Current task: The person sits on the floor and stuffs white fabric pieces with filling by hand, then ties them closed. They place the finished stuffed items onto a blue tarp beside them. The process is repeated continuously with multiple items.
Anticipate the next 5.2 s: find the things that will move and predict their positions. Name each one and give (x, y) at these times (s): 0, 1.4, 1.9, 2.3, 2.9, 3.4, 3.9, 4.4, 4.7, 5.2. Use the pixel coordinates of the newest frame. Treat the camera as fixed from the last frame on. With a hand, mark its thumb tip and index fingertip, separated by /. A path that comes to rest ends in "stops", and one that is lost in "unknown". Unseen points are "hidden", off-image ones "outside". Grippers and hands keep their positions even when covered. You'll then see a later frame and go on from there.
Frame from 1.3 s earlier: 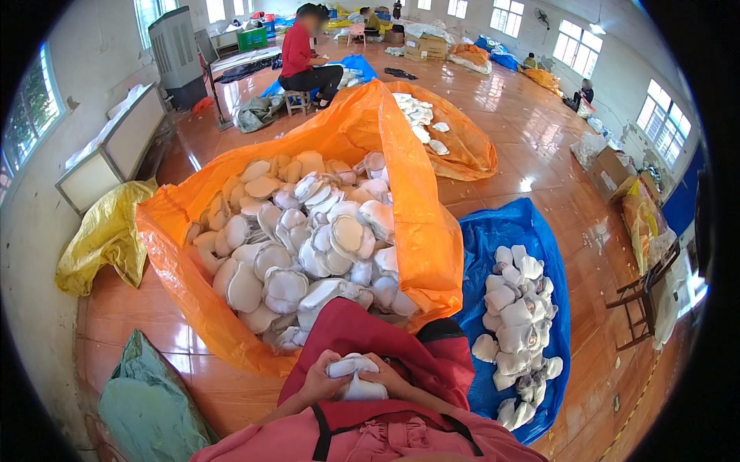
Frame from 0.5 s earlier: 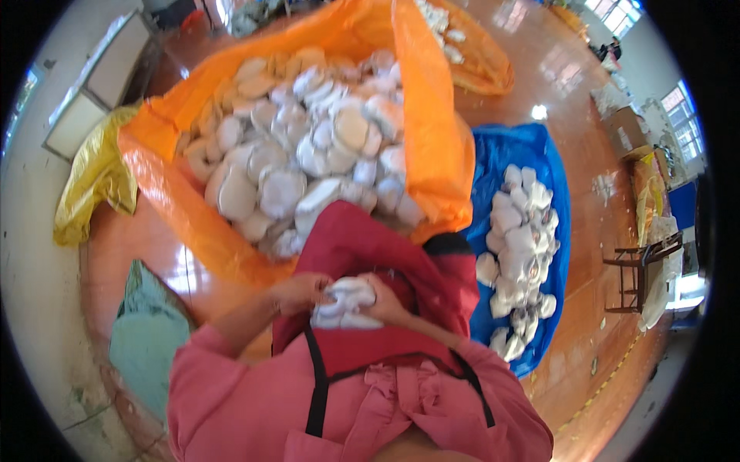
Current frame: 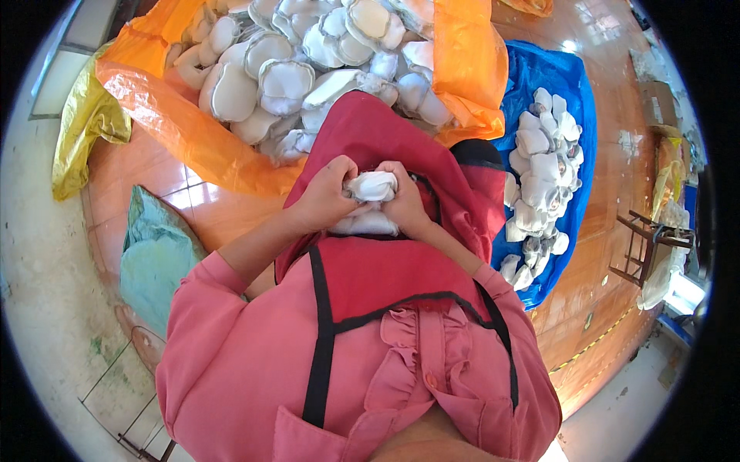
left hand: (362, 203)/(353, 179) (346, 198)/(338, 190) (343, 189)/(337, 184) (343, 191)/(340, 182) (344, 196)/(342, 186) (347, 201)/(347, 189) (346, 211)/(347, 197) (350, 214)/(347, 197) (348, 215)/(348, 199) (348, 202)/(349, 195)
right hand: (373, 197)/(376, 174) (373, 204)/(367, 181) (362, 199)/(363, 176) (362, 202)/(361, 179) (362, 210)/(365, 186) (367, 214)/(366, 187) (366, 219)/(368, 190) (358, 214)/(367, 191) stops

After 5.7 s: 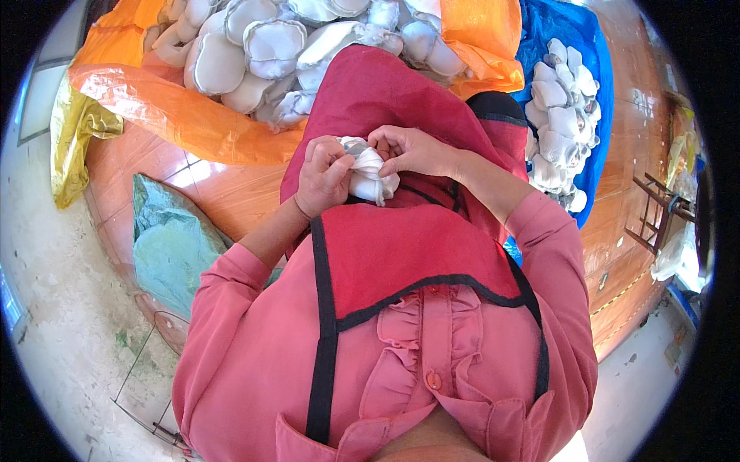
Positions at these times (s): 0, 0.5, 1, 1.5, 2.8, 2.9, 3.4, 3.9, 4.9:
left hand: (352, 165)/(352, 160) (345, 158)/(344, 152) (334, 154)/(337, 149) (347, 170)/(343, 158) (353, 153)/(360, 146) (354, 157)/(362, 150) (357, 167)/(367, 161) (365, 174)/(372, 167) (356, 155)/(371, 147)
right hand: (380, 176)/(367, 151) (368, 177)/(369, 151) (359, 169)/(370, 154) (362, 167)/(371, 158) (375, 164)/(381, 155) (377, 161)/(384, 155) (372, 142)/(385, 145) (382, 157)/(390, 148) (373, 144)/(374, 150)

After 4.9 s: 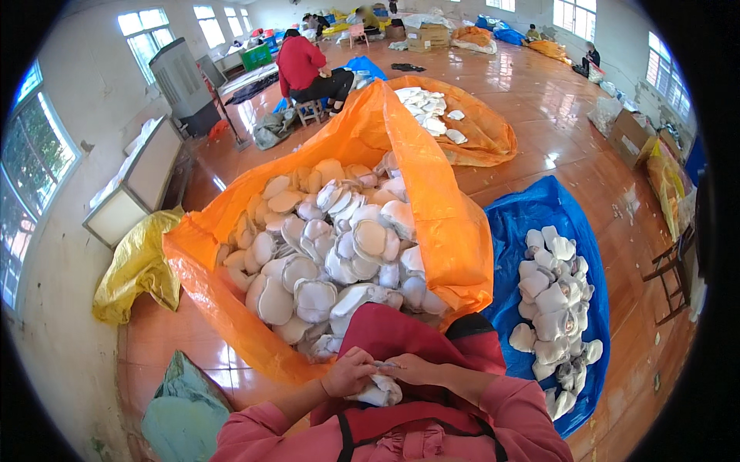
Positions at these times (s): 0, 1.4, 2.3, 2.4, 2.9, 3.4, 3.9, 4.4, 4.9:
white and grey plush toy skin: (379, 388) (395, 390) (403, 371) (402, 366) (391, 371) (394, 379) (382, 374) (380, 372) (374, 368)
left hand: (368, 378)/(378, 371) (374, 408)/(397, 380) (400, 375)/(388, 354) (397, 370)/(385, 349) (390, 364)/(385, 342) (388, 385)/(379, 369) (373, 386)/(374, 368) (370, 378)/(370, 365) (369, 368)/(360, 352)
right hand: (380, 370)/(383, 375) (408, 374)/(405, 378) (414, 352)/(404, 348) (415, 348)/(408, 340) (393, 372)/(392, 341) (388, 379)/(387, 358) (395, 372)/(392, 359) (390, 374)/(389, 359) (381, 360)/(382, 350)

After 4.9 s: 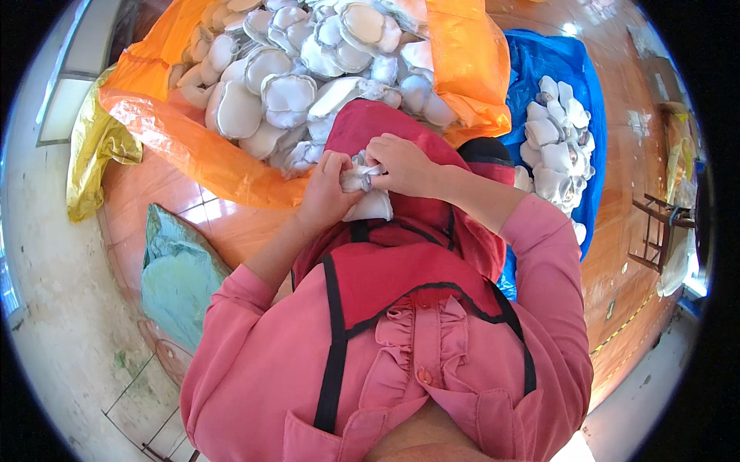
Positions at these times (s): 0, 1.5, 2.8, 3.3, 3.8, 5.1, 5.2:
white and grey plush toy skin: (365, 188) (373, 185) (389, 181) (365, 196) (364, 199) (393, 214) (395, 216)
left hand: (360, 188)/(348, 167) (371, 184)/(357, 166) (382, 170)/(373, 163) (359, 192)/(356, 178) (353, 202)/(349, 187) (384, 228)/(389, 220) (381, 230)/(387, 221)
right hand: (374, 178)/(376, 165) (377, 179)/(387, 166) (399, 178)/(396, 171) (374, 188)/(378, 189) (375, 197)/(378, 187) (383, 187)/(374, 177) (386, 186)/(382, 183)

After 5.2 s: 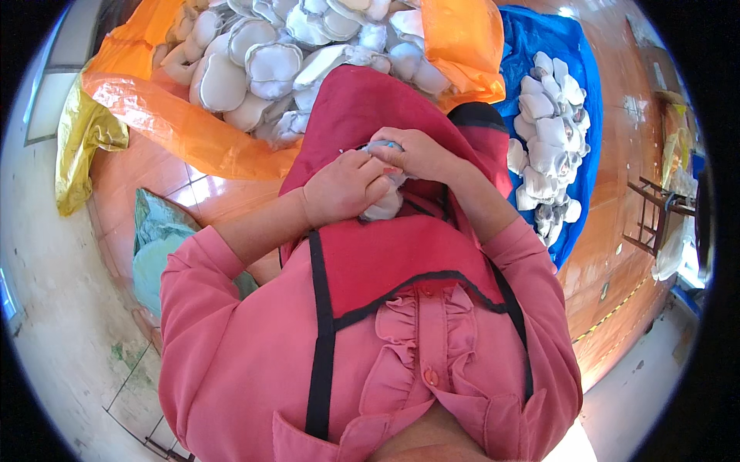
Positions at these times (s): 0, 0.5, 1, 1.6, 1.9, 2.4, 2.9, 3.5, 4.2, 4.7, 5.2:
white and grey plush toy skin: (386, 181) (398, 172) (388, 165) (395, 172) (400, 169) (404, 176) (398, 189) (391, 182) (388, 187) stops
left hand: (371, 196)/(377, 187) (382, 179)/(398, 166) (374, 178)/(373, 138) (385, 192)/(368, 163) (376, 187)/(365, 177) (381, 185)/(395, 167) (382, 191)/(385, 175) (372, 173)/(368, 166) (363, 183)/(361, 175) (376, 188)/(374, 172) (380, 192)/(370, 182)
right hand: (376, 151)/(372, 148) (415, 135)/(402, 138) (403, 151)/(399, 131) (412, 146)/(413, 140) (421, 138)/(421, 134) (407, 133)/(405, 133) (397, 140)/(393, 145) (397, 164)/(383, 150) (397, 174)/(385, 156) (393, 171)/(387, 157) (387, 170)/(387, 163)

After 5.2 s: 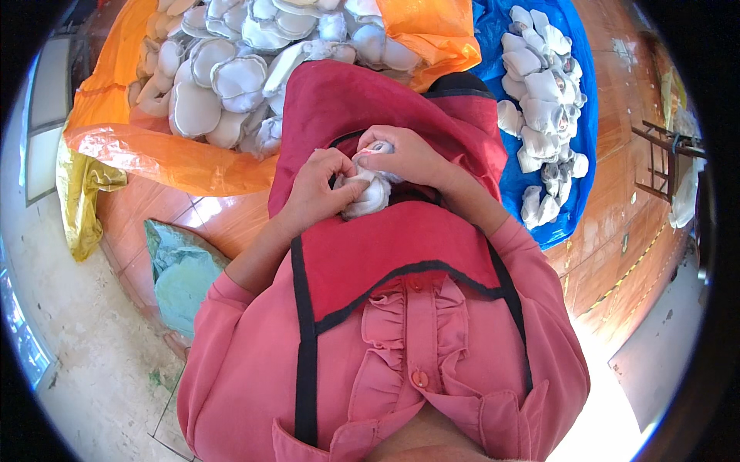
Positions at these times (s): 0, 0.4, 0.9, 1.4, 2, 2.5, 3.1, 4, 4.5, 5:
white and grey plush toy skin: (368, 182) (374, 188) (375, 185) (362, 174) (361, 162) (373, 166) (376, 180) (365, 184) (348, 168) (360, 174)
left hand: (360, 186)/(348, 178) (356, 206)/(351, 195) (353, 193)/(351, 185) (340, 163)/(337, 158) (335, 169)/(332, 145) (342, 183)/(355, 159) (359, 196)/(367, 176) (338, 202)/(349, 186) (334, 179)/(329, 164) (346, 178)/(345, 165)
right hand: (363, 162)/(364, 154) (362, 172)/(359, 166) (367, 164)/(359, 165) (381, 167)/(355, 150) (361, 141)/(363, 136) (373, 135)/(366, 141) (361, 149)/(354, 160) (356, 160)/(359, 179) (365, 128)/(345, 129) (358, 164)/(356, 131)

